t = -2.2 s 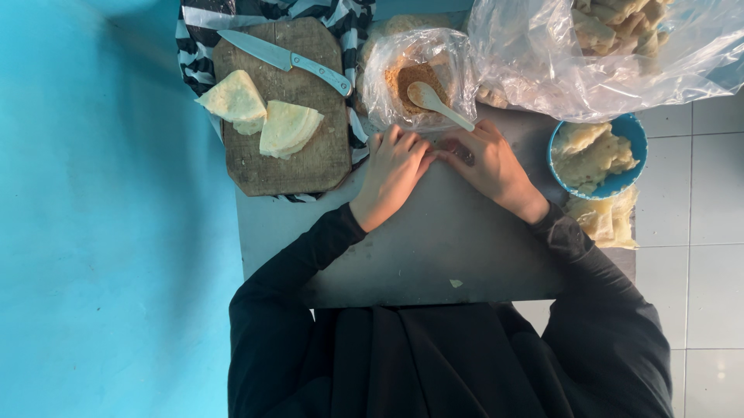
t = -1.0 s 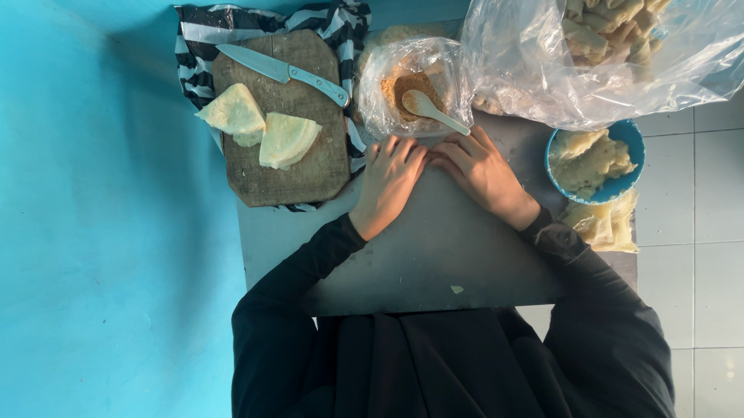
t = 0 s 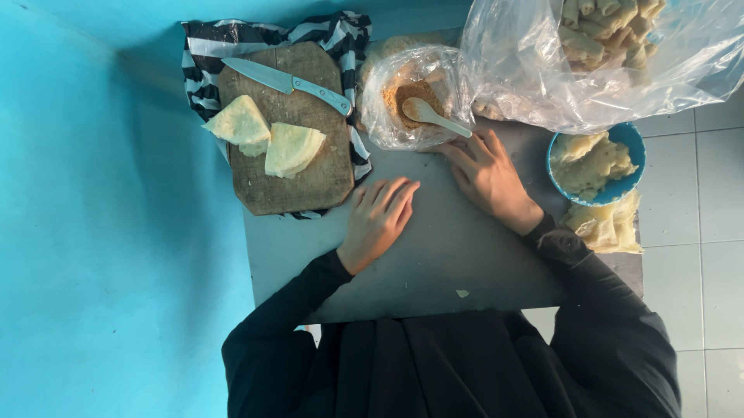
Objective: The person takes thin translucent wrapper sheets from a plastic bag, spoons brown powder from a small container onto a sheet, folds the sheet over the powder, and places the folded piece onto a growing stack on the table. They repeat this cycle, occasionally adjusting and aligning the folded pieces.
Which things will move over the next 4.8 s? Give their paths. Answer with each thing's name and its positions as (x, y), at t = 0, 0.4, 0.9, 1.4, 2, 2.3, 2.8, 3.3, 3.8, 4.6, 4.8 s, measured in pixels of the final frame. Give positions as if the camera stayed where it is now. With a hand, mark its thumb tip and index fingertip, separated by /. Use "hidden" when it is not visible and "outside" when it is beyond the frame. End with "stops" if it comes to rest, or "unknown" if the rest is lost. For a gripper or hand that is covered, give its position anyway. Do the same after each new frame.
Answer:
small rolled wrapper: (435, 149) (434, 148) (463, 200) (604, 7) hidden hidden hidden hidden hidden hidden hidden
bunch of triangular wrapper sheets: (292, 149) (292, 149) (292, 149) (292, 149) (292, 149) (292, 149) (292, 149) (285, 140) (279, 135) (388, 171) (409, 182)
left hand: (408, 201)/(416, 182) (403, 203)/(411, 189) (403, 200)/(410, 189) (403, 195)/(410, 184) (409, 207)/(411, 197) (409, 216)/(395, 214) (407, 234)/(388, 235) (415, 234)/(399, 235) (416, 227)/(404, 227) (358, 195)/(391, 166) (382, 199)/(412, 179)
right hand: (454, 164)/(444, 144) (446, 156)/(442, 142) (472, 218)/(464, 198) (604, 31)/(613, 9) (513, 150)/(513, 139) (401, 191)/(383, 177) (320, 150)/(274, 142) (312, 145)/(284, 143) (284, 137)/(276, 127) (403, 210)/(391, 192) (416, 228)/(410, 205)

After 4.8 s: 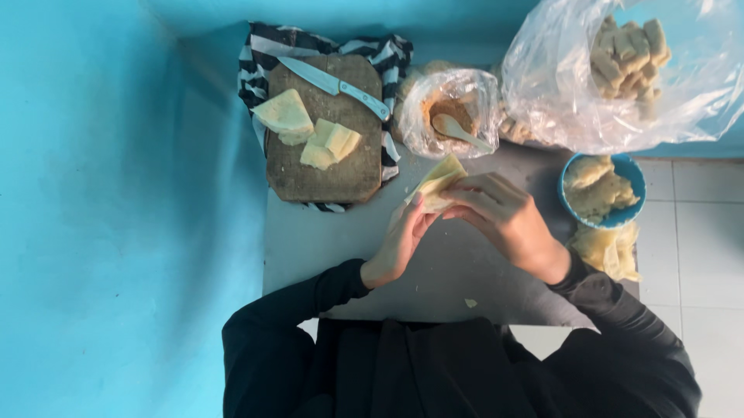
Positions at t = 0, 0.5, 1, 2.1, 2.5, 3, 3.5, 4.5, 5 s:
bunch of triangular wrapper sheets: (438, 185) (451, 211) (472, 262) (454, 190) (441, 179) (439, 180) (440, 183) (476, 265) (476, 281)
thin triangular wrapper sheet: hidden (474, 186) (445, 183) hidden hidden hidden hidden (453, 175) (453, 175)
thin triangular wrapper sheet: hidden hidden hidden hidden hidden hidden hidden (482, 182) (451, 190)
left hand: (414, 195)/(441, 183) (441, 216)/(455, 209) (459, 268)/(472, 259) (423, 192)/(454, 191) (427, 189)/(445, 184) (435, 198)/(447, 187) (453, 202)/(460, 188) (461, 258)/(478, 260) (464, 273)/(479, 269)
right hand: (450, 218)/(449, 194) (486, 190)/(483, 175) (468, 209)/(448, 188) (463, 228)/(469, 211) (454, 197)/(455, 182) (454, 193)/(455, 180) (460, 193)/(456, 181) (475, 186)/(475, 169) (462, 221)/(448, 190)

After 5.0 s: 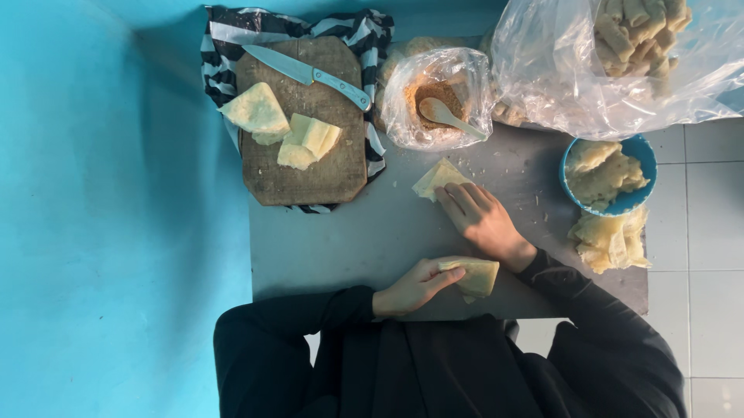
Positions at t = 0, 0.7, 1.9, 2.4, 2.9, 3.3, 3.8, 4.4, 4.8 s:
bunch of triangular wrapper sheets: (474, 276) (474, 277) (433, 207) (431, 214) (458, 262) (460, 272) (460, 274) (430, 198) (436, 220)
left hand: (460, 272)/(477, 265) (459, 269)/(476, 268) (423, 208)/(435, 199) (422, 205)/(433, 204) (446, 246)/(458, 252) (452, 255)/(458, 264) (452, 257)/(460, 265) (397, 197)/(423, 195) (426, 230)/(434, 225)
right hand: (456, 215)/(439, 184) (441, 223)/(430, 194) (449, 197)/(450, 191) (456, 192)/(458, 181) (454, 203)/(451, 190) (454, 227)/(439, 203) (450, 228)/(439, 206) (467, 211)/(476, 207) (453, 226)/(446, 214)

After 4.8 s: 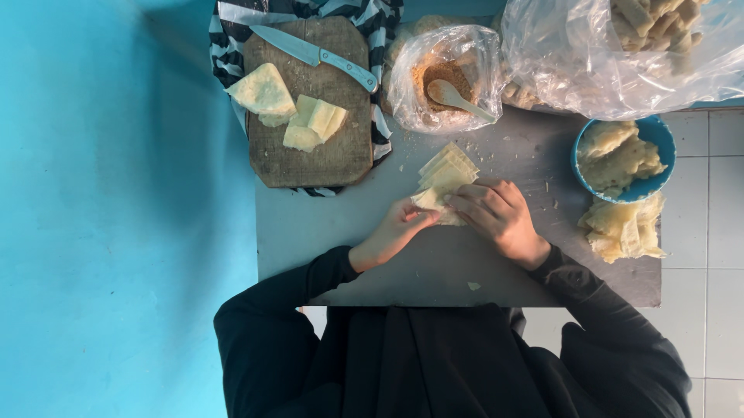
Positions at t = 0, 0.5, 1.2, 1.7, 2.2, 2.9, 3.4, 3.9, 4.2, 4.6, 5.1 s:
bunch of triangular wrapper sheets: (442, 204) (456, 219) (472, 267) (471, 262) (437, 194) (441, 213) (447, 226) (470, 280) (469, 280) (465, 264) (439, 198)
thin triangular wrapper sheet: hidden (486, 159) (441, 190) (440, 191) (441, 187) (442, 181) stops
thin triangular wrapper sheet: hidden hidden hidden hidden hidden (442, 199) (465, 193) (438, 198) (437, 201) (437, 199) hidden
left hand: (432, 216)/(441, 210) (443, 224)/(454, 222) (455, 266)/(464, 252) (454, 262)/(468, 254) (422, 207)/(433, 206) (430, 210)/(441, 204) (440, 228)/(449, 225) (460, 276)/(472, 267) (459, 276)/(472, 267) (451, 261)/(462, 256) (415, 205)/(432, 194)
right hand: (459, 210)/(451, 197) (511, 154)/(495, 152) (456, 214)/(446, 198) (450, 229)/(446, 204) (463, 210)/(465, 197) (458, 205)/(458, 191) (474, 191)/(475, 179) (462, 227)/(443, 205) (457, 233)/(442, 213) (454, 235)/(440, 211) (476, 201)/(482, 191)

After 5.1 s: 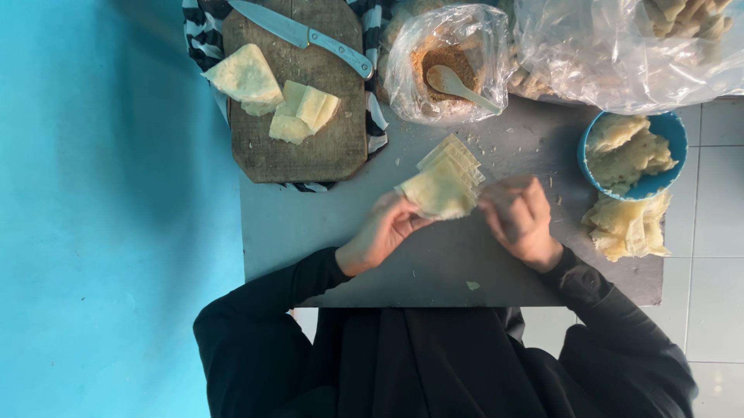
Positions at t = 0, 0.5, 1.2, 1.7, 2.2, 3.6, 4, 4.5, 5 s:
bunch of triangular wrapper sheets: (438, 194) (439, 202) (439, 206) (440, 212) (443, 217) (469, 295) (465, 259) (452, 241) (451, 245)
thin triangular wrapper sheet: hidden hidden hidden (440, 201) (470, 185) (437, 211) (444, 206) stops
left hand: (413, 202)/(431, 190) (428, 210)/(442, 202) (435, 213)/(450, 202) (439, 220)/(445, 215) (436, 224)/(443, 217) (456, 299)/(466, 299) (449, 258)/(465, 256) (443, 253)/(460, 240) (445, 252)/(465, 227)
right hand: (478, 198)/(485, 188) (456, 217)/(454, 205) (458, 214)/(456, 203) (456, 217)/(452, 205) (495, 177)/(487, 168) (451, 243)/(439, 224) (497, 239)/(493, 220) (472, 254)/(477, 235) (482, 239)/(475, 229)

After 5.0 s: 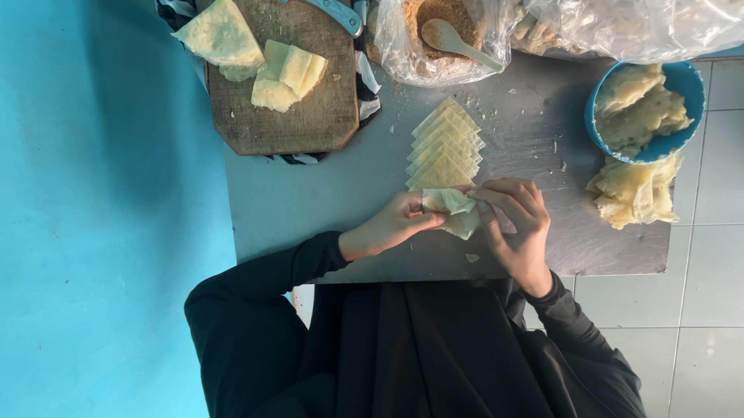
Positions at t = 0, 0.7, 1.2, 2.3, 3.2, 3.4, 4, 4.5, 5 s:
bunch of triangular wrapper sheets: (451, 211) (452, 201) (450, 212) (460, 202) (449, 194) stops
torn wrapper sheet: (459, 202) (574, 186) (667, 184) hidden hidden hidden hidden hidden hidden
left hand: (445, 218)/(466, 192) (440, 211)/(453, 204) (444, 217)/(458, 213) (441, 207)/(440, 190) (431, 194)/(427, 182) (430, 192)/(427, 182) (424, 194)/(426, 181) (420, 182)/(429, 164) (420, 187)/(431, 167)
right hand: (483, 203)/(476, 193) (600, 191)/(594, 184) (665, 179)/(663, 179) (480, 203)/(480, 189) (470, 195)/(467, 180) (471, 194)/(466, 183) (572, 152)/(664, 97) (576, 125)/(617, 90) (573, 123)/(617, 89)

